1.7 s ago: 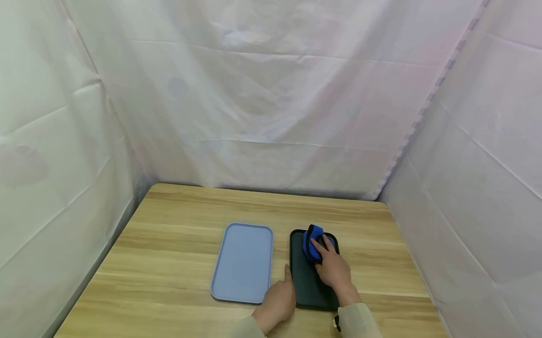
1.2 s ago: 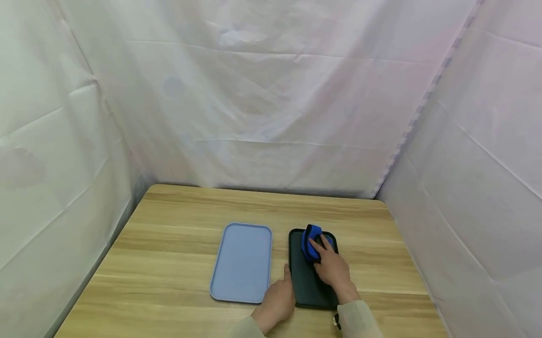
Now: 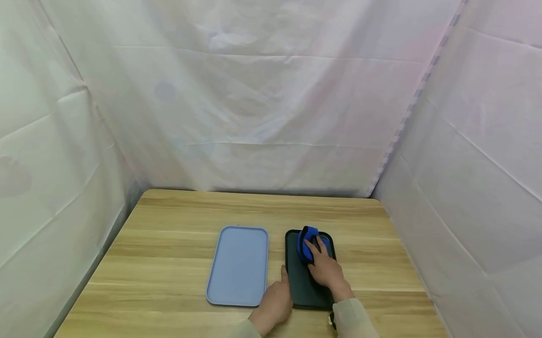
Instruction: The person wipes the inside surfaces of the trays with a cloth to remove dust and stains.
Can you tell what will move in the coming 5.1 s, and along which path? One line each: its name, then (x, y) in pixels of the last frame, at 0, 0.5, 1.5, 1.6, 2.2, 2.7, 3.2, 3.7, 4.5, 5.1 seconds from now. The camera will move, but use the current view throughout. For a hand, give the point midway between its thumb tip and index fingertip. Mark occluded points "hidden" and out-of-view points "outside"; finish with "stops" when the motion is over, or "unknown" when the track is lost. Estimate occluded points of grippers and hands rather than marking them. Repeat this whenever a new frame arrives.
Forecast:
blue cloth with black trim: (312, 246) (311, 246) (304, 244) (303, 244) (300, 245) (301, 252) (301, 257) (302, 264) (302, 272) (304, 278)
right hand: (307, 253) (306, 254) (299, 252) (298, 252) (295, 255) (294, 262) (294, 268) (294, 275) (296, 285) (307, 292)

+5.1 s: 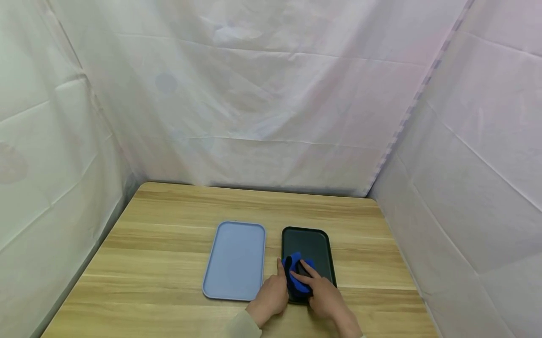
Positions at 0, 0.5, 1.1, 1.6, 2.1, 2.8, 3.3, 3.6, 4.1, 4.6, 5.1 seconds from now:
blue cloth with black trim: (300, 274) (301, 278) (307, 279) (312, 274) (315, 267) (315, 256) (314, 249) (314, 245) (313, 241) (310, 241) (306, 241)
right hand: (302, 288) (309, 291) (316, 293) (316, 285) (316, 279) (315, 266) (316, 258) (316, 254) (313, 248) (305, 248) (301, 248)

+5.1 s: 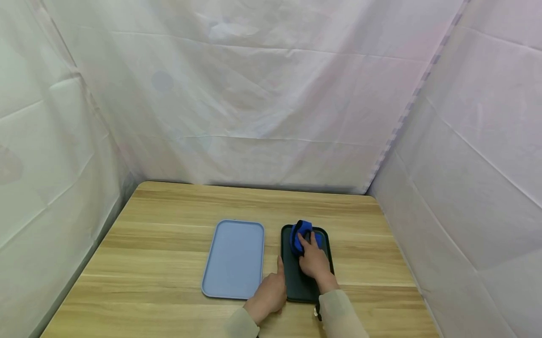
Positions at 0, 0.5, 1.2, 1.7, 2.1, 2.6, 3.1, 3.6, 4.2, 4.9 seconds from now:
blue cloth with black trim: (305, 238) (300, 239) (296, 242) (296, 246) (297, 252) (297, 258) (299, 266) (299, 271) (300, 274) (303, 277)
right hand: (300, 246) (295, 247) (293, 251) (293, 256) (294, 263) (294, 270) (294, 279) (295, 285) (301, 289) (310, 291)

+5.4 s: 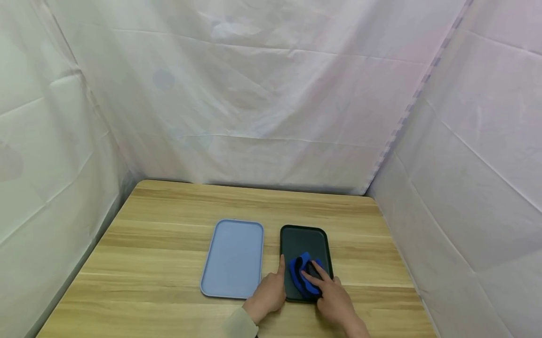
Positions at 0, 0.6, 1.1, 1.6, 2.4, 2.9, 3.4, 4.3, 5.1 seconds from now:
blue cloth with black trim: (307, 276) (312, 271) (314, 266) (313, 262) (313, 256) (313, 251) (312, 246) (311, 239) (304, 239)
right hand: (313, 288) (314, 282) (313, 278) (313, 272) (312, 265) (311, 260) (311, 255) (311, 247) (301, 247)

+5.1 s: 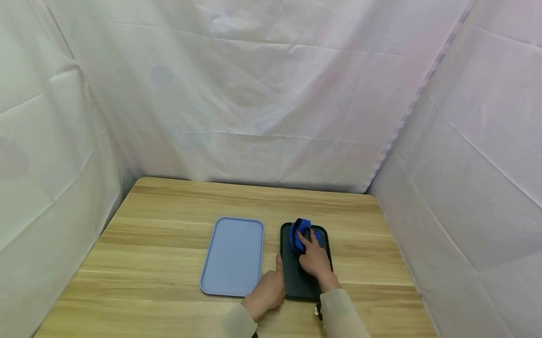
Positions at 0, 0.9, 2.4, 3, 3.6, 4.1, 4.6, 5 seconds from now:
blue cloth with black trim: (304, 238) (296, 238) (296, 251) (296, 258) (296, 263) (298, 267) (306, 268) (311, 268)
right hand: (301, 245) (293, 246) (293, 262) (292, 269) (293, 275) (298, 279) (306, 281) (311, 280)

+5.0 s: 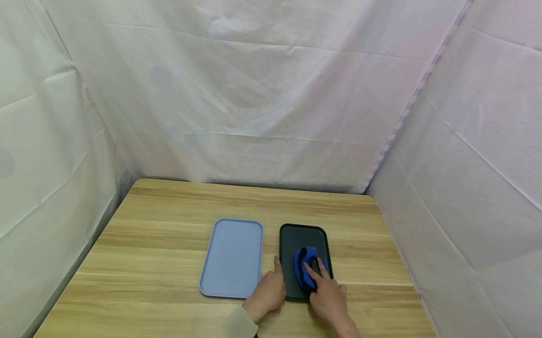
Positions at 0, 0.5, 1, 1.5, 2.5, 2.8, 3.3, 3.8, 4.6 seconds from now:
blue cloth with black trim: (310, 269) (314, 267) (313, 264) (313, 258) (313, 246) (312, 244) (309, 241) (305, 241) (296, 243)
right hand: (310, 281) (314, 279) (315, 276) (314, 269) (313, 256) (312, 252) (309, 250) (302, 249) (293, 252)

